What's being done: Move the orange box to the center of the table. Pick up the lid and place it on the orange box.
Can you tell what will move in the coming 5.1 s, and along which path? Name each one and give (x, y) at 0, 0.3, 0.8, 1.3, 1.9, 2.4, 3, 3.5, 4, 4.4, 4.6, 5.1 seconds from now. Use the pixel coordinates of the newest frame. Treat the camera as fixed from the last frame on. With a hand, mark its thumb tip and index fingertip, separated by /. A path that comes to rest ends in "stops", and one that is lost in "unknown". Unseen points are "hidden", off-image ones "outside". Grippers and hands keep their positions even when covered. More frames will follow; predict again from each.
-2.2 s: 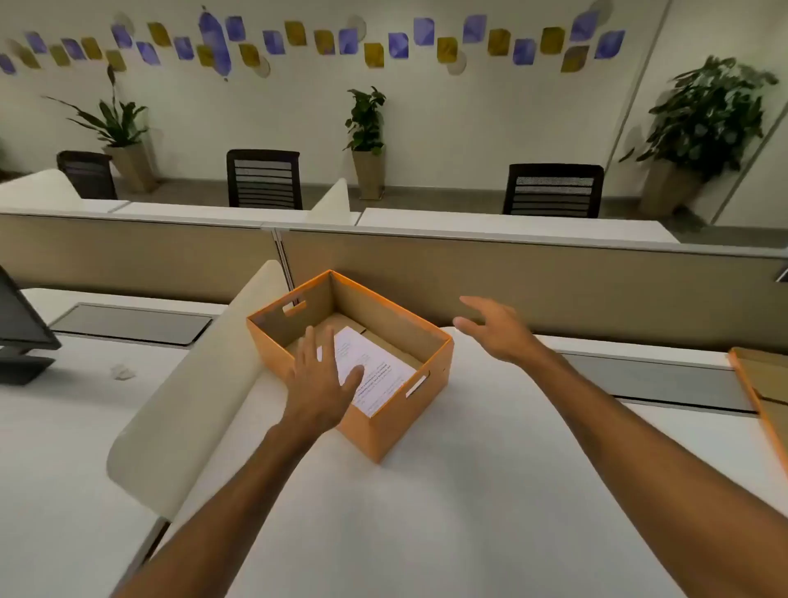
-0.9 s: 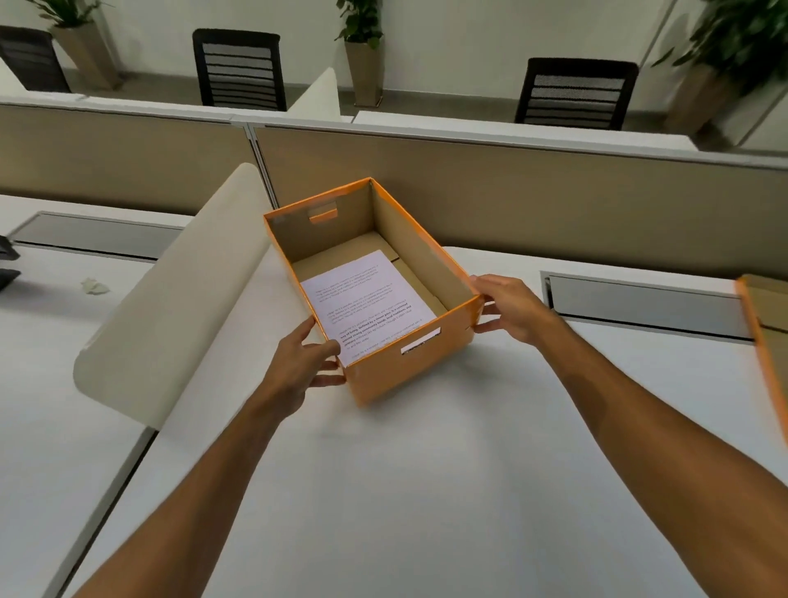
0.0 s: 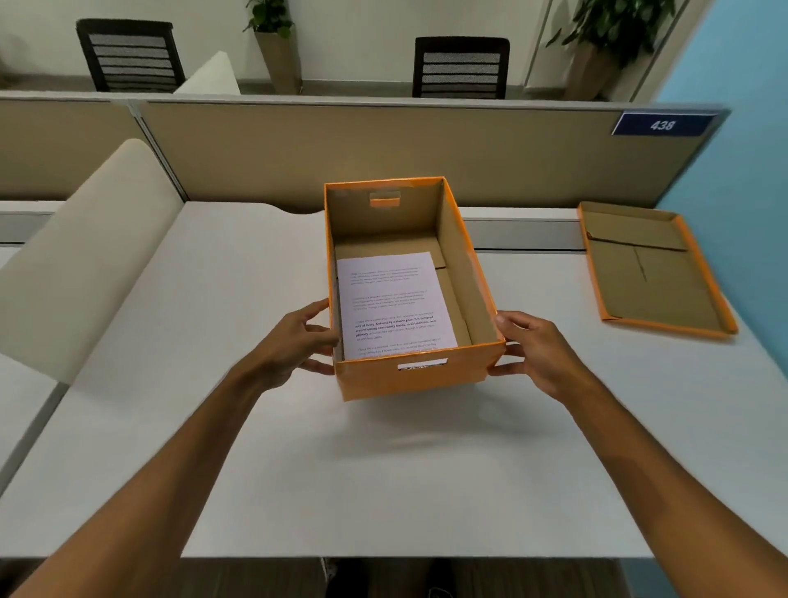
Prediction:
orange cardboard box: (406, 290) (448, 330) (461, 363) (458, 367) (445, 368) stops
orange box lid: (653, 269) (653, 269) (653, 269) (653, 269) (653, 269) (653, 269) (653, 269) (616, 275) (612, 272) (594, 253) (578, 242) (542, 202)
left hand: (346, 336)/(335, 298) (389, 387)/(377, 342) (401, 423)/(390, 376) (395, 428)/(386, 391) (442, 376)/(425, 339) (610, 317)/(599, 295) (626, 313)/(602, 303) (620, 306)/(618, 306) (635, 300)/(632, 295) (618, 295)/(608, 285) (591, 297)/(583, 286) (523, 272)/(498, 257)
right hand: (500, 317)/(487, 317) (555, 377)/(539, 370) (571, 428)/(558, 415) (572, 437)/(561, 427) (611, 413)/(589, 418) (681, 361)/(669, 360) (678, 342)/(679, 325) (677, 341)/(673, 329) (752, 309)/(744, 312) (740, 312)/(723, 308) (733, 304)/(714, 296) (704, 296)/(688, 277)

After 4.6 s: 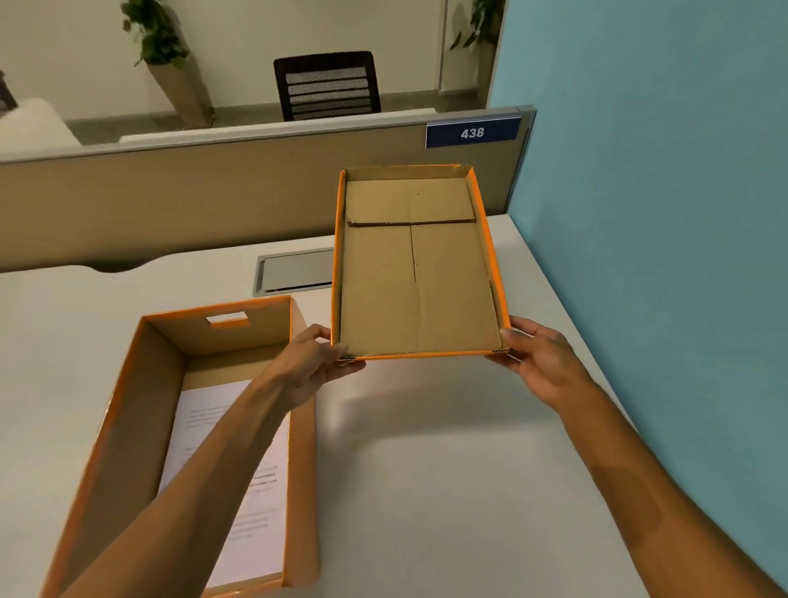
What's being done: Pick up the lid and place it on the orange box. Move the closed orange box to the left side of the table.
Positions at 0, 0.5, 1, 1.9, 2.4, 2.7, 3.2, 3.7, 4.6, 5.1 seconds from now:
orange box lid: (416, 263) (323, 244) (191, 241) (128, 235) (179, 310) (203, 359) (213, 420) (217, 424) (228, 425) (239, 431)
left hand: (348, 349)/(345, 336) (206, 351)/(193, 331) (243, 337)/(212, 304) (17, 339)/outside outside (18, 470)/(38, 441) (43, 528)/(70, 496) (50, 529)/(79, 502) (63, 428)/(106, 430) (100, 349)/(130, 362)
right hand: (500, 334)/(496, 323) (378, 361)/(388, 331) (246, 391)/(221, 373) (230, 369)/(247, 349) (267, 382)/(283, 360) (267, 439)/(284, 405) (255, 495)/(289, 460) (260, 498)/(292, 464) (271, 391)/(285, 377) (272, 319)/(275, 329)

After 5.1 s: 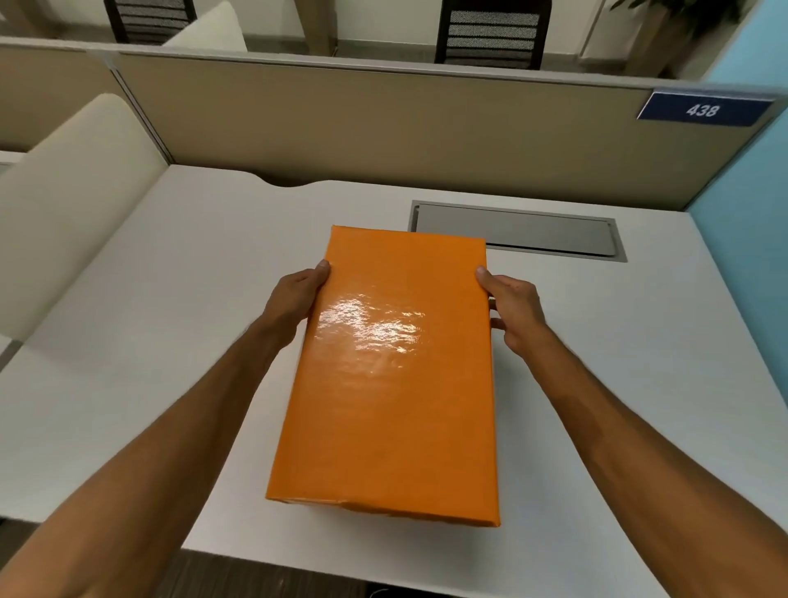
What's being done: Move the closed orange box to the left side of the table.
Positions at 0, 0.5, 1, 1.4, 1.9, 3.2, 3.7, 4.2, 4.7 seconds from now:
orange cardboard box: (384, 515) (384, 515) (384, 515) (384, 515) (385, 514) (241, 402) (149, 330) (130, 289) (130, 274)
orange box lid: (396, 364) (398, 367) (397, 367) (395, 369) (390, 379) (232, 275) (148, 218) (135, 190) (135, 182)
left hand: (328, 257)/(336, 275) (330, 262)/(327, 273) (325, 301)/(318, 284) (317, 378)/(307, 343) (321, 421)/(303, 364) (159, 317)/(154, 277) (78, 246)/(83, 217) (64, 211)/(74, 190) (67, 199)/(75, 182)
right hand: (478, 268)/(475, 278) (478, 270)/(474, 282) (475, 298)/(469, 302) (472, 386)/(479, 359) (465, 429)/(491, 382) (295, 311)/(331, 276) (194, 250)/(242, 226) (167, 220)/(216, 205) (168, 204)/(212, 192)

